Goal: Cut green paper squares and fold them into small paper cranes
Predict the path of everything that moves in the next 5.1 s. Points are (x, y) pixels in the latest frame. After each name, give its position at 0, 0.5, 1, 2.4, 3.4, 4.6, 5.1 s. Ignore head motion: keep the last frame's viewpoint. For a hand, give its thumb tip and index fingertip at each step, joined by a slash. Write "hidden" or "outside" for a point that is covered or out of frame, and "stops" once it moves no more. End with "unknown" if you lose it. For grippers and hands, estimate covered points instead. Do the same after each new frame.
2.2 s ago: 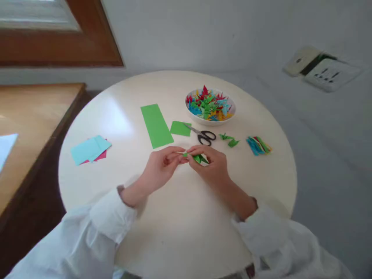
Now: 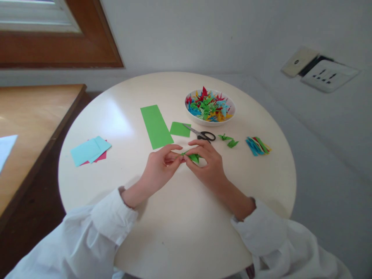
partly folded green origami paper: (192, 157) (184, 147) (180, 146) (173, 153) stops
left hand: (186, 158)/(183, 150) (180, 153)/(177, 144) (177, 152)/(177, 147) (179, 154)/(178, 155) (178, 153)/(178, 154) (173, 155)/(176, 151) (176, 155)/(178, 151)
right hand: (187, 155)/(187, 158) (191, 151)/(188, 151) (192, 152)/(186, 152) (187, 156)/(186, 157) (184, 155)/(187, 157) (185, 153)/(191, 151) (184, 153)/(189, 150)

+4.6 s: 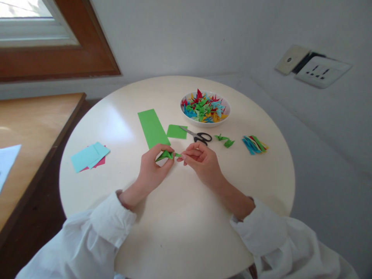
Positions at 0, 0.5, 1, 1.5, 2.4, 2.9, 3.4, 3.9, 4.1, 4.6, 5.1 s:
partly folded green origami paper: (168, 155) (168, 155) (174, 150) (177, 152) (181, 155) (179, 155) (178, 155) (179, 156) (178, 156) (178, 152) (177, 152)
left hand: (170, 157)/(173, 153) (173, 157)/(174, 153) (177, 155)/(177, 155) (181, 157)/(181, 150) (174, 156)/(178, 155) (173, 154)/(176, 154) (173, 154)/(176, 155) (174, 155)/(178, 156) (174, 155)/(177, 157) (180, 153)/(177, 148) (178, 155)/(176, 147)
right hand: (180, 155)/(187, 152) (179, 155)/(185, 152) (186, 151)/(188, 150) (185, 154)/(183, 157) (185, 155)/(185, 158) (183, 154)/(182, 157) (181, 155)/(182, 158) (183, 154)/(183, 159) (181, 154)/(182, 159) (182, 154)/(181, 157) (184, 154)/(182, 152)

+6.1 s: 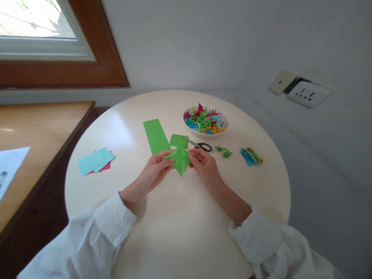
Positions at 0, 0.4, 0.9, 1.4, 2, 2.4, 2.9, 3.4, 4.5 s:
left hand: (177, 160)/(179, 151) (176, 156)/(175, 154) (176, 158)/(175, 158) (177, 156)/(174, 158) (175, 155)/(170, 153) (177, 158)/(170, 146) (177, 159)/(175, 154) (176, 159)/(176, 158) (176, 161)/(176, 159)

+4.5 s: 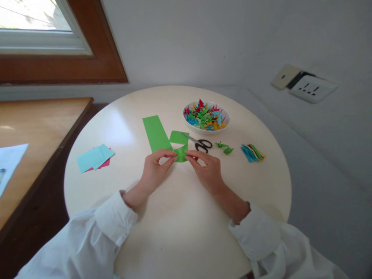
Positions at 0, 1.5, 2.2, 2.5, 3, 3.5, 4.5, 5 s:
left hand: (176, 158)/(176, 156) (178, 159)/(178, 159) (177, 160)/(179, 160) (175, 159)/(179, 158) (178, 160)/(177, 160) (183, 161)/(182, 158) (181, 159)/(182, 156) (176, 159)/(178, 159)

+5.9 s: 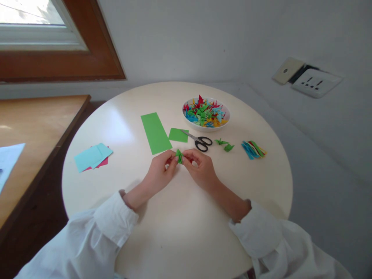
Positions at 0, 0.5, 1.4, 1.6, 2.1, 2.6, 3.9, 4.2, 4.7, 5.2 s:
partly folded green origami paper: (180, 157) (180, 156) (180, 152) (181, 151) (180, 152) (178, 148) (180, 152) stops
left hand: (177, 159)/(177, 166) (177, 157)/(175, 164) (178, 154)/(175, 155) (182, 158)/(178, 155) (175, 157)/(176, 151) (178, 154)/(173, 152) (183, 158)/(177, 158) (181, 158)/(176, 157) (181, 157)/(177, 154) (183, 157)/(175, 152)
right hand: (182, 158)/(180, 158) (183, 155)/(183, 157) (181, 157)/(188, 153) (181, 157)/(186, 154) (183, 158)/(181, 156) (191, 150)/(193, 147) (184, 153)/(186, 153) (182, 157)/(186, 153) stops

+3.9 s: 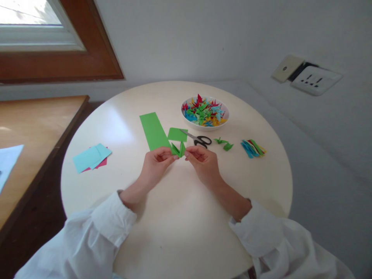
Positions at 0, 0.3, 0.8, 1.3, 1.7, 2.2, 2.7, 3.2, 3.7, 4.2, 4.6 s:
partly folded green origami paper: (178, 151) (178, 151) (178, 151) (179, 153) (178, 153) (178, 156) (180, 161) (181, 162) (179, 158) stops
left hand: (181, 157)/(176, 157) (180, 157)/(175, 157) (180, 156)/(176, 154) (181, 156)/(173, 152) (180, 156)/(176, 156) (179, 158)/(179, 162) (182, 162)/(180, 167) (186, 160)/(180, 167) (182, 156)/(178, 163) (181, 155)/(178, 159) (178, 153)/(175, 152)
right hand: (183, 153)/(185, 152) (180, 156)/(185, 153) (181, 156)/(183, 154) (180, 157)/(185, 153) (180, 157)/(185, 154) (181, 157)/(181, 154) (181, 160)/(183, 157) (182, 160)/(184, 159) (181, 156)/(184, 156) (178, 159)/(181, 159) (175, 165)/(179, 156)

